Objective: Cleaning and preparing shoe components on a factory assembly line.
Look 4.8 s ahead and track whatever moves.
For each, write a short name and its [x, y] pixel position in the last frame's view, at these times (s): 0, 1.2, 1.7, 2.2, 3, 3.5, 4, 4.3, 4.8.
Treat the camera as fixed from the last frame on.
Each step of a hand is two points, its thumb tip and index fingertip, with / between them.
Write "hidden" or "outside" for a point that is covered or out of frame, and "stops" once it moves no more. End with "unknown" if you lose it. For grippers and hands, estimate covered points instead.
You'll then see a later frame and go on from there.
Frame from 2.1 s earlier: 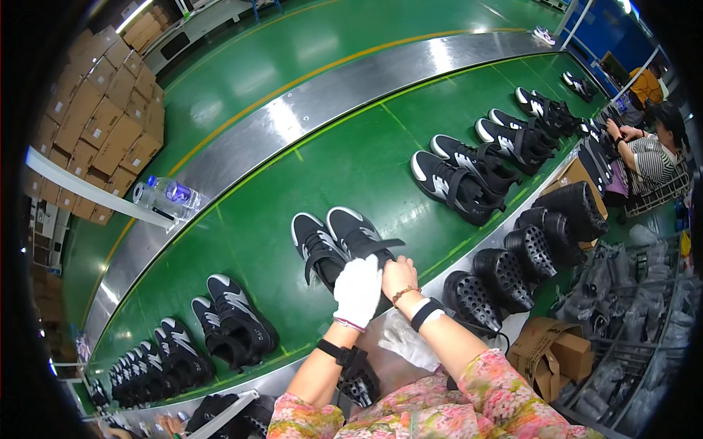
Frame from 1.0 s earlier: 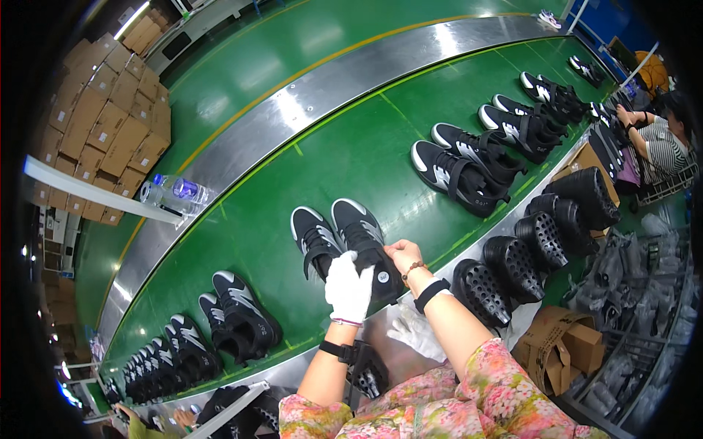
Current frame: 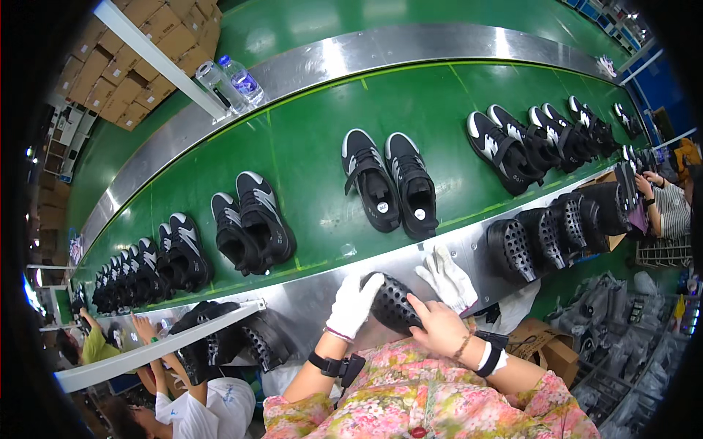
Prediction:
black and grey sneaker: [370, 180] [342, 175] [333, 182] [326, 188] [334, 195] [330, 193] [322, 194] [310, 198] [310, 198]
black and grey sneaker: [411, 184] [411, 184] [411, 184] [411, 184] [411, 184] [411, 184] [387, 188] [345, 186] [345, 186]
black and grey sneaker: [499, 153] [499, 153] [499, 153] [499, 153] [499, 153] [499, 153] [499, 153] [499, 153] [476, 161]
black and grey sneaker: [521, 138] [521, 138] [521, 138] [521, 138] [521, 138] [521, 138] [521, 138] [521, 138] [501, 144]
stack of black perforated shoe inserts: [391, 305] [407, 297] stops
left hand: [376, 280]/[367, 272] [356, 193]/[351, 184] [346, 196]/[338, 187] [350, 202]/[342, 192] [319, 220]/[328, 219] [335, 224]/[331, 223] [325, 214]/[301, 204] [306, 227]/[284, 209] [355, 238]/[351, 222]
right hand: [413, 330]/[413, 294] [364, 206]/[371, 189] [358, 215]/[363, 192] [358, 203]/[365, 202] [347, 188]/[343, 183] [353, 191]/[348, 183] [404, 212]/[408, 186] [400, 177]/[399, 170] [509, 170]/[507, 144]

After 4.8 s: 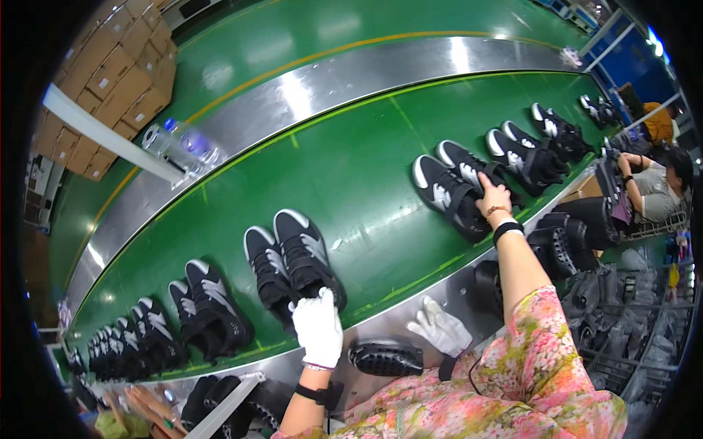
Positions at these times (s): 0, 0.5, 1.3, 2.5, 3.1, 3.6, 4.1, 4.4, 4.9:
black and grey sneaker: [450, 198] [393, 230] [388, 240] [376, 235] [372, 240] [369, 245] [367, 241] [365, 241] [368, 248]
black and grey sneaker: [475, 173] [429, 210] [415, 223] stops
black perforated shoe insert: hidden [394, 353] [429, 338] [399, 271] hidden hidden hidden hidden hidden
left hand: [333, 309]/[326, 294] [363, 342]/[345, 327] [385, 302]/[380, 287] [391, 267]/[376, 252] [379, 270]/[358, 253] [386, 279]/[357, 256] [381, 262]/[357, 253] [385, 263]/[377, 246] [376, 283]/[359, 275]
right hand: [486, 202]/[481, 173] [416, 238]/[415, 216] [446, 355]/[453, 332] [402, 270]/[409, 248] [402, 264]/[401, 255] [397, 268]/[400, 248] [395, 256]/[395, 247] [391, 244]/[388, 234] [387, 247]/[382, 238]

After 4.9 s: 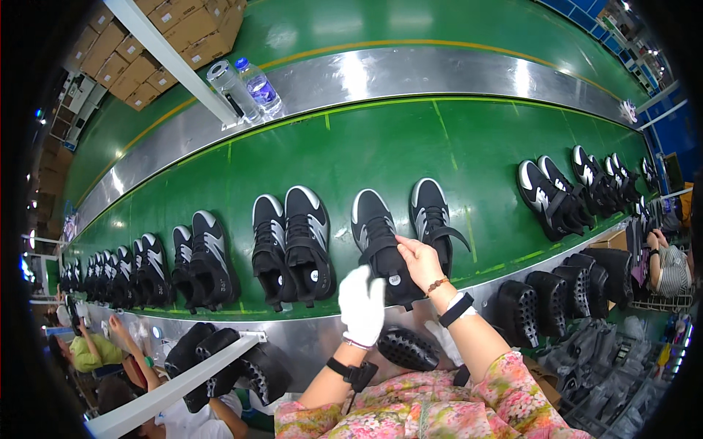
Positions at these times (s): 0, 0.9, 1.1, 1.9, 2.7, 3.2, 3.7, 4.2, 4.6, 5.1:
black and grey sneaker: [433, 225] [433, 225] [433, 225] [433, 225] [420, 233] [407, 232] [400, 238] stops
black perforated shoe insert: hidden [519, 311] [519, 311] [518, 307] [447, 301] hidden hidden hidden hidden hidden
left hand: [379, 280]/[364, 268] [372, 283]/[346, 257] [368, 271]/[347, 246] [418, 302]/[420, 281] [420, 254]/[417, 242] [415, 255]/[413, 243] [409, 271]/[382, 241] [398, 261]/[378, 248] [391, 273]/[391, 258] [388, 258]/[378, 243]
right hand: [399, 246]/[396, 237] [394, 273]/[389, 257] [377, 270]/[383, 263] [514, 337]/[539, 323] [461, 322]/[478, 313] [415, 267]/[421, 262] [415, 266]/[422, 252] [410, 267]/[417, 255] [423, 244]/[423, 240] [420, 256]/[419, 251]

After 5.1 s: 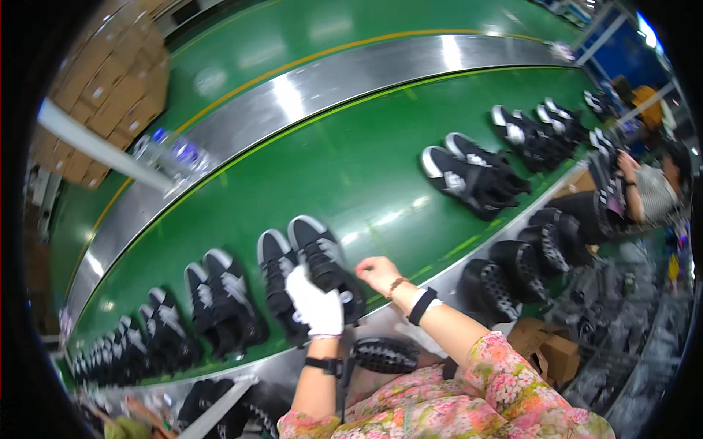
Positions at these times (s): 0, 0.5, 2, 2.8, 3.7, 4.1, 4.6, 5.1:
black and grey sneaker: [324, 263] [296, 280] stops
black and grey sneaker: [459, 181] [453, 181] [387, 229] [372, 216] [359, 232] [355, 232] [357, 237] [354, 242]
black and grey sneaker: [483, 162] [476, 163] [410, 220] stops
black perforated shoe insert: hidden [387, 351] [390, 353] [408, 275] hidden hidden hidden hidden
left hand: [322, 282]/[306, 271] [302, 298]/[287, 277] [372, 287]/[361, 277] [391, 240]/[384, 229] [380, 259]/[351, 247] [368, 257]/[349, 239] [364, 271]/[347, 257] [342, 268]/[341, 263]
right hand: [359, 269]/[358, 264] [488, 192]/[492, 164] [408, 361]/[400, 341] [417, 283]/[431, 269] [386, 254]/[394, 243] [389, 242]/[389, 230] [373, 237]/[369, 228] [368, 240]/[363, 232]

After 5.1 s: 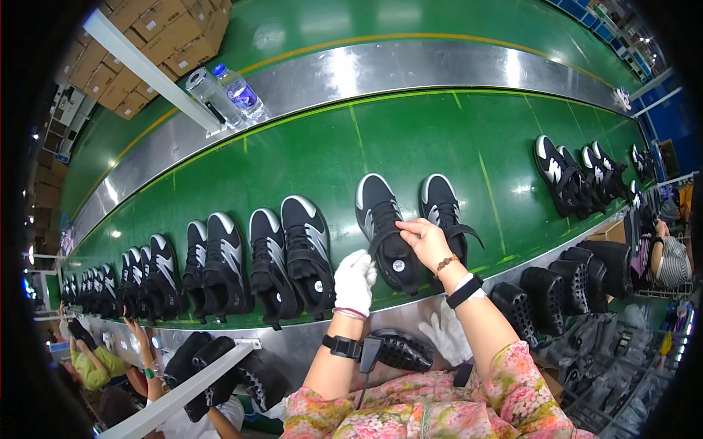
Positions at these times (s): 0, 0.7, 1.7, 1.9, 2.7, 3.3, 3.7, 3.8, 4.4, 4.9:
black and grey sneaker: [386, 232] [378, 221] [358, 236] stops
black and grey sneaker: [444, 219] [444, 219] [444, 219] [436, 223] [431, 223] [417, 225] [424, 227] [424, 229] [421, 232] [410, 239]
stack of black perforated shoe inserts: [401, 350] [401, 350] [401, 350] [401, 350] [401, 350] [401, 350] [401, 350] [401, 350] [401, 350] [418, 339]
black perforated shoe insert: hidden [517, 314] [530, 307] [488, 307] hidden hidden hidden hidden hidden hidden
left hand: [365, 256]/[365, 251] [379, 253]/[362, 226] [443, 272]/[442, 256] [446, 250]/[443, 238] [438, 255]/[434, 238] [421, 250]/[398, 229] [431, 253]/[430, 239] [429, 255]/[432, 246] [423, 253]/[422, 240] [399, 317]/[385, 305]
right hand: [401, 233]/[397, 224] [396, 257]/[394, 240] [530, 345]/[551, 327] [504, 339]/[520, 320] [441, 265]/[449, 253] [434, 249]/[438, 244] [456, 229]/[455, 226] [452, 227]/[451, 224] [439, 246]/[438, 245] [432, 353]/[438, 327]

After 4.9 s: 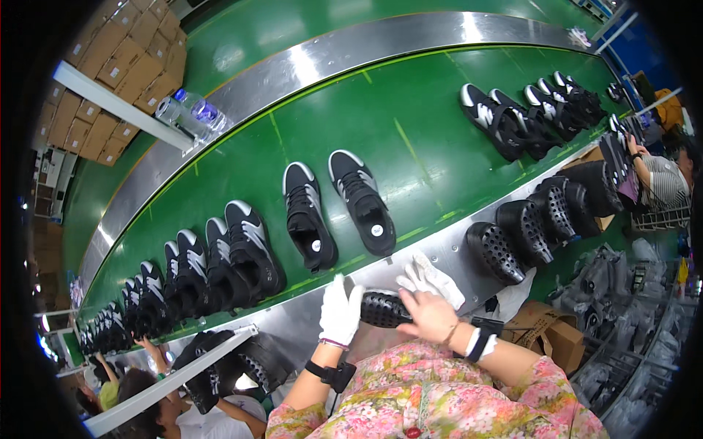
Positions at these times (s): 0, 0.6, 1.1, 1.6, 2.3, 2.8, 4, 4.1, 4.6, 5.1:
stack of black perforated shoe inserts: [384, 308] [382, 308] [383, 308] [365, 322] [323, 334] [323, 334] [323, 334] hidden hidden hidden
left hand: [357, 288]/[343, 279] [368, 289]/[354, 276] [395, 318]/[382, 295] [380, 332]/[378, 314] [365, 383]/[360, 380] [404, 344]/[402, 340] [454, 335]/[456, 329] [454, 323]/[454, 317] [461, 309]/[464, 303] [470, 294]/[471, 288]
right hand: [403, 321]/[402, 292] [414, 286]/[421, 274] [511, 267]/[511, 262] [407, 333]/[401, 306] [391, 347]/[384, 337] [428, 366]/[430, 361] [484, 360]/[485, 358] [479, 356]/[479, 354] [481, 327]/[481, 324] [542, 306]/[550, 303]

